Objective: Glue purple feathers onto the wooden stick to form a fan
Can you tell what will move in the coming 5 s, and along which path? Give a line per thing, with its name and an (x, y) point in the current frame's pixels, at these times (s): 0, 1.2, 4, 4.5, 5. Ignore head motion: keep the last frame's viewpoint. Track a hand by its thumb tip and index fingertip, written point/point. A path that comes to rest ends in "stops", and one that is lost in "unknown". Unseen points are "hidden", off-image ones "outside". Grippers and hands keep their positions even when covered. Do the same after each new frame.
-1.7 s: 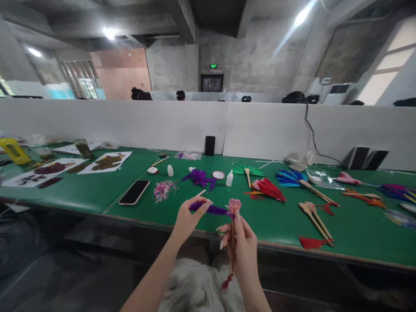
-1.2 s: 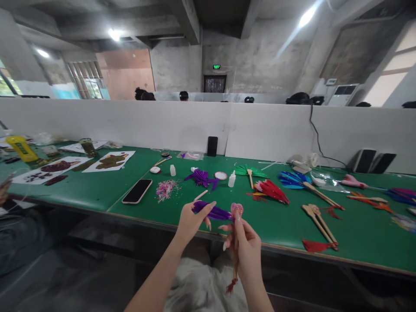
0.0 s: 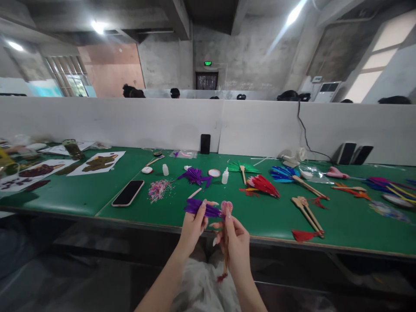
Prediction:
wooden stick with purple feathers: (226, 222) (225, 207) (221, 202) stops
left hand: (210, 204)/(212, 204) (132, 206)/(123, 196) (136, 192)/(135, 185) (132, 195)/(129, 186) (127, 192)/(120, 184)
right hand: (226, 215)/(219, 214) (222, 199)/(221, 204) unknown

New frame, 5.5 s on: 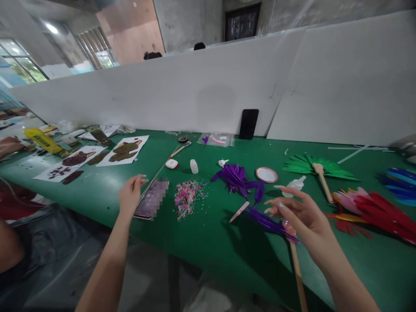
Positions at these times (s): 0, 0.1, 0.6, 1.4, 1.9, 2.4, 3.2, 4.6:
left hand: (142, 179)/(146, 176) (146, 179)/(151, 173) (154, 186)/(161, 179) (127, 206)/(131, 190) (136, 207)/(145, 195) (141, 209)/(147, 196) (146, 211)/(151, 198) (245, 196)/(238, 201)
right hand: (283, 206)/(280, 191) (282, 205)/(280, 191) (279, 206)/(280, 192) (278, 208)/(277, 193) (275, 206)/(275, 192) (270, 207)/(271, 193) (268, 206)/(270, 194) (274, 195)/(273, 206)

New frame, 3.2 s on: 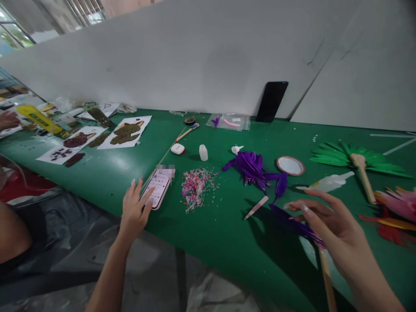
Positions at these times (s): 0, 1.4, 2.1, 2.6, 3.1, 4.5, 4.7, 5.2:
single purple feather: (281, 185) (281, 185) (290, 179) (279, 164) (282, 169) (280, 173) stops
left hand: (150, 201)/(155, 186) (267, 191)/(257, 197) (292, 184)/(285, 185) (290, 167)/(278, 170) (298, 178)/(281, 185) (298, 187)/(282, 188) (297, 184)/(278, 188) (291, 181)/(280, 187)
right hand: (303, 209)/(304, 193) (307, 194)/(302, 205) (333, 189)/(317, 199) (294, 193)/(283, 190) (290, 201)/(280, 199) (287, 202)/(284, 207) (287, 202)/(284, 206) (287, 200)/(288, 204)

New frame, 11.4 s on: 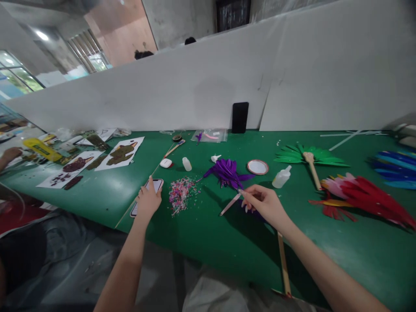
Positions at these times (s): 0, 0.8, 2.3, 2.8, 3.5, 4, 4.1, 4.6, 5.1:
single purple feather: hidden hidden (243, 175) (250, 184) (260, 203) (258, 204) stops
left hand: (160, 188)/(150, 178) (244, 167)/(247, 172) (236, 168)/(237, 170) (246, 177)/(244, 177) (257, 196)/(259, 190) (255, 198)/(257, 191) (253, 194)/(254, 190) (254, 198)/(252, 194) (248, 194)/(248, 192)
right hand: (241, 193)/(244, 197) (245, 191)/(245, 187) (255, 181)/(251, 185) (295, 197)/(287, 192) (274, 239)/(281, 212) unknown

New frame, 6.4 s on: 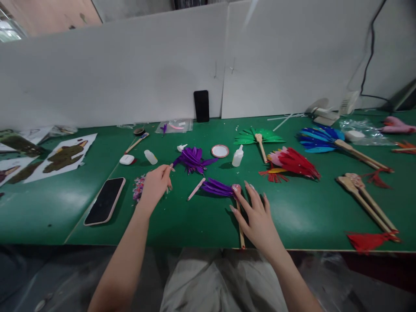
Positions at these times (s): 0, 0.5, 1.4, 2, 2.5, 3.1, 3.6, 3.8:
left hand: (174, 168)/(175, 169) (200, 171)/(201, 169) (210, 183)/(208, 175) (208, 180)/(206, 180) (162, 169)/(164, 164) (160, 174)/(159, 167) (193, 170)/(193, 175) (210, 171)/(207, 179)

